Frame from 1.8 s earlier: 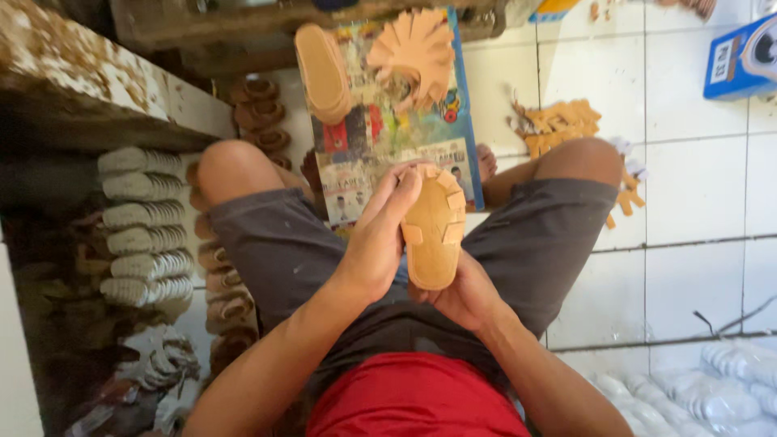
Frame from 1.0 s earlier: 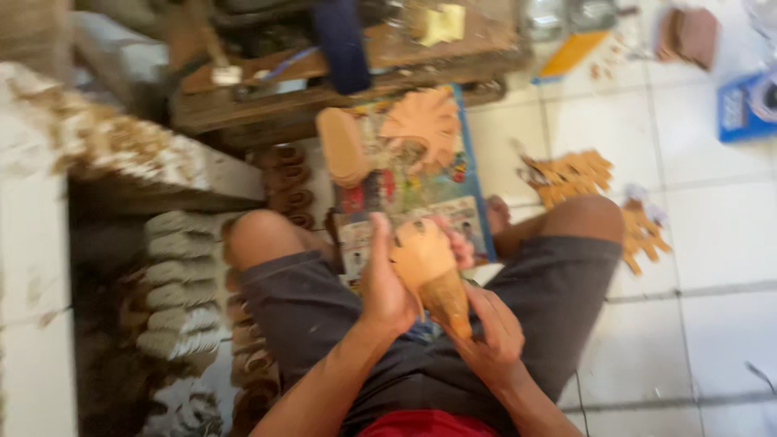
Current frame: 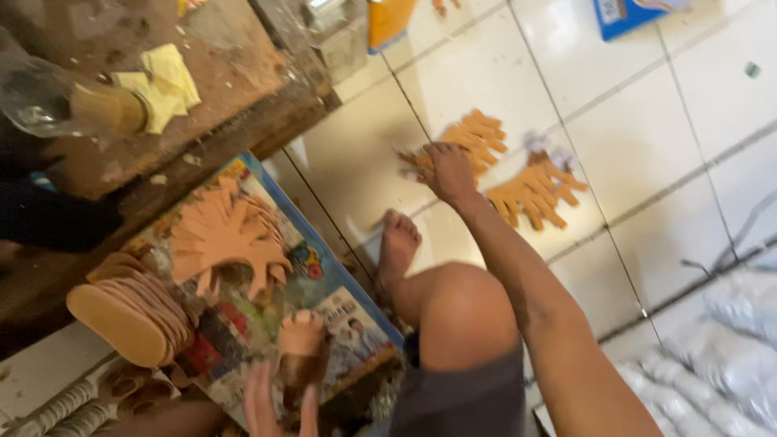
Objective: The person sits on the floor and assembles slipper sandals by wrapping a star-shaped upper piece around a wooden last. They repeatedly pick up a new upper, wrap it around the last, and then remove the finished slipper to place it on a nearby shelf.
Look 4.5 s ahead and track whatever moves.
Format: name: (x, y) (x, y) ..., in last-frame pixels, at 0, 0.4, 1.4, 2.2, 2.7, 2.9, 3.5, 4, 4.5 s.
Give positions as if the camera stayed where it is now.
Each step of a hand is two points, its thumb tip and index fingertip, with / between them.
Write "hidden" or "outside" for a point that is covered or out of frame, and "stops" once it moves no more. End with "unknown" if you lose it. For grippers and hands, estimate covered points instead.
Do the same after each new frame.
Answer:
tan leather heel strap: (459, 148) (468, 160) (465, 223) (340, 323) (338, 386) (346, 395) (333, 411) (364, 368) (389, 363)
left hand: (308, 377)/(259, 353) (297, 370)/(276, 346) (419, 221)/(439, 202) (300, 425)/(325, 373) outside outside outside (237, 423)/(258, 396) (330, 350)/(278, 322)
right hand: (405, 152)/(410, 129) (479, 106)/(473, 94) (564, 223)/(559, 209) (421, 401)/(411, 397) outside outside outside outside outside

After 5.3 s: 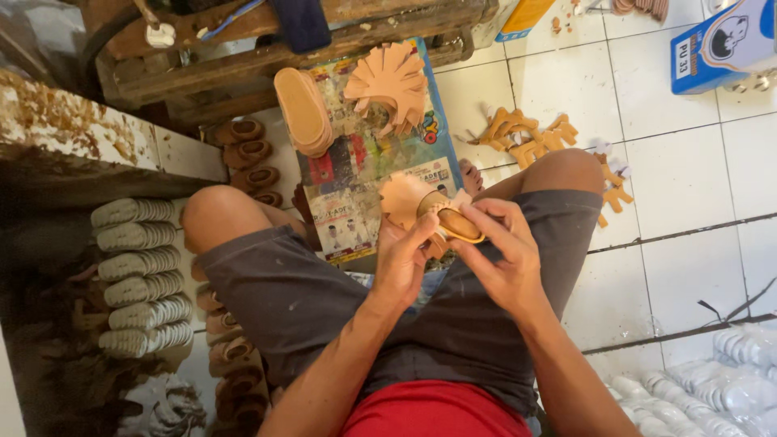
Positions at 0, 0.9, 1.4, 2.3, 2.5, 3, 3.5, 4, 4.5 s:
wooden last with tan sandal upper: (425, 209) (411, 242) (407, 234) (438, 181) (444, 173) (290, 254) (285, 253) (292, 256) (290, 258)
tan leather heel strap: (449, 222) (442, 253) (435, 243) (451, 207) (452, 206) (280, 238) (274, 240) (286, 246) (280, 243)
left hand: (433, 217)/(428, 190) (415, 261)/(404, 226) (411, 247)/(401, 220) (441, 226)/(422, 214) (446, 226)/(425, 212) (292, 255)/(288, 243) (288, 255)/(286, 240) (288, 253)/(285, 243) (291, 257)/(287, 247)
right hand: (454, 247)/(465, 207) (435, 281)/(453, 242) (438, 265)/(443, 224) (476, 209)/(463, 195) (474, 218)/(460, 211) (303, 255)/(286, 230) (289, 247)/(289, 239) (291, 231)/(284, 222) (289, 248)/(292, 235)

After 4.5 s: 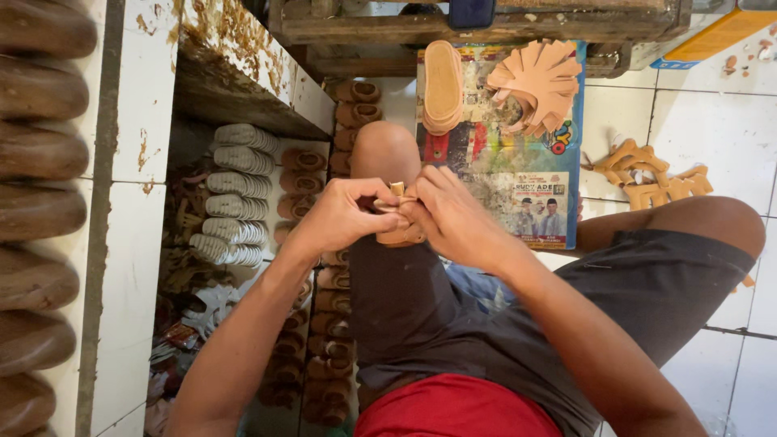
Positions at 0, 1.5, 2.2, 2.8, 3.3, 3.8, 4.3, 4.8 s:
wooden last with tan sandal upper: (398, 221) (429, 243) (462, 212) (464, 240) (438, 224) (416, 230) (408, 242) (427, 221)
tan leather heel strap: (393, 204) (406, 251) (459, 205) (458, 258) (409, 236) (399, 241) (403, 235) (407, 227)
left hand: (396, 221)/(394, 210) (403, 275)/(390, 262) (414, 241)/(464, 238) (422, 244)/(478, 246) (407, 257)/(393, 246) (395, 258)/(383, 245) (396, 264)/(384, 253) (412, 252)/(392, 227)
right hand: (404, 211)/(410, 200) (433, 237)/(418, 201) (441, 173)/(435, 186) (452, 195)/(498, 195) (447, 236)/(441, 186) (408, 215)/(401, 205) (429, 247)/(408, 229) (439, 207)/(437, 162)

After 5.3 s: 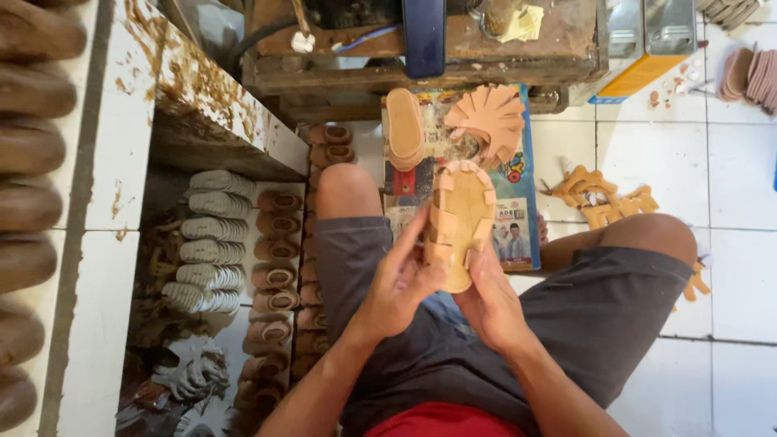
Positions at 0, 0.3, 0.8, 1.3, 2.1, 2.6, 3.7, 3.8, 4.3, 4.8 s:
wooden last with tan sandal upper: (460, 225) (460, 237) (461, 244) (434, 230) (375, 227) (377, 236) (394, 247) (389, 244) (376, 274) (366, 258)
tan leather heel strap: (447, 257) (454, 260) (459, 265) (433, 255) (379, 251) (379, 256) (389, 208) (383, 216) (371, 244) (355, 239)
left hand: (442, 271)/(422, 204) (442, 277)/(431, 214) (438, 262)/(441, 218) (422, 227)/(424, 195) (361, 236)/(373, 207) (358, 230)/(373, 213) (346, 230)/(384, 199) (337, 220)/(396, 200) (341, 242)/(417, 225) (357, 265)/(346, 223)
right hand: (481, 260)/(463, 218) (476, 275)/(459, 230) (486, 265)/(462, 233) (452, 224)/(442, 195) (392, 215)/(376, 196) (399, 226)/(387, 206) (431, 281)/(424, 253) (431, 296)/(420, 282) (475, 296)/(482, 271) (452, 310)/(441, 274)

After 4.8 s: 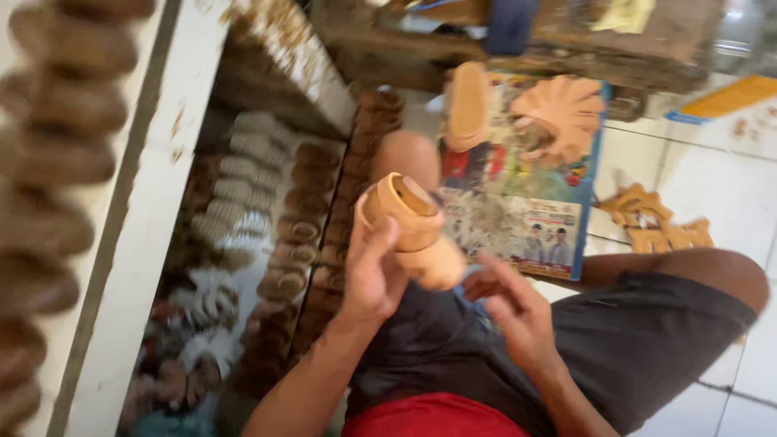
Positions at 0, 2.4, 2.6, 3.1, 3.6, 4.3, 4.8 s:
wooden shoe last: hidden outside outside outside outside (487, 188) (486, 197)
wooden shoe last: hidden outside outside outside outside (541, 228) (531, 204)
left hand: (401, 235)/(395, 191) (181, 390)/(168, 384) outside outside outside (500, 196)/(506, 175) (480, 60)/(465, 15)
right hand: (482, 302)/(478, 263) (444, 180)/(438, 156) (431, 160)/(424, 138) (470, 171)/(465, 149) (362, 231)/(343, 177) (561, 170)/(535, 173) (520, 189)/(530, 178)

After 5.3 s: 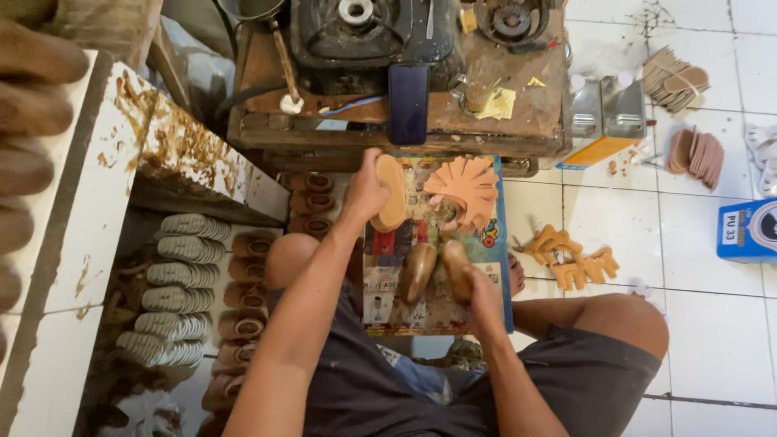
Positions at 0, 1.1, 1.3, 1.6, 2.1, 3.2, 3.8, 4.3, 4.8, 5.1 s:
wooden shoe last: (458, 269) (463, 305) (471, 307) (450, 300) (444, 297) (474, 186) (528, 324) (510, 319) outside outside
tan oval insole: (390, 189) (443, 244) (458, 249) hidden hidden (479, 218) (512, 252) (530, 328) (551, 413) hidden
star-shaped tan leather upper: (465, 186) (465, 186) (465, 186) (465, 186) (461, 177) (591, 210) (568, 329) (561, 323) (460, 365) (550, 409)
left hand: (394, 171)/(387, 131) (482, 361)/(425, 250) (493, 370)/(444, 256) (466, 350)/(418, 258) (446, 321)/(420, 263) (471, 198)/(448, 159) (536, 391)/(488, 255) (518, 366)/(466, 252) outside/(548, 401) outside/(510, 357)
right hand: (466, 252)/(454, 247) (463, 337)/(499, 303) (471, 338)/(504, 312) (458, 349)/(484, 312) (454, 203)/(462, 179) (605, 212)/(589, 205) (517, 353)/(555, 330) (494, 363)/(542, 328) outside/(498, 421) (562, 398)/(506, 347)

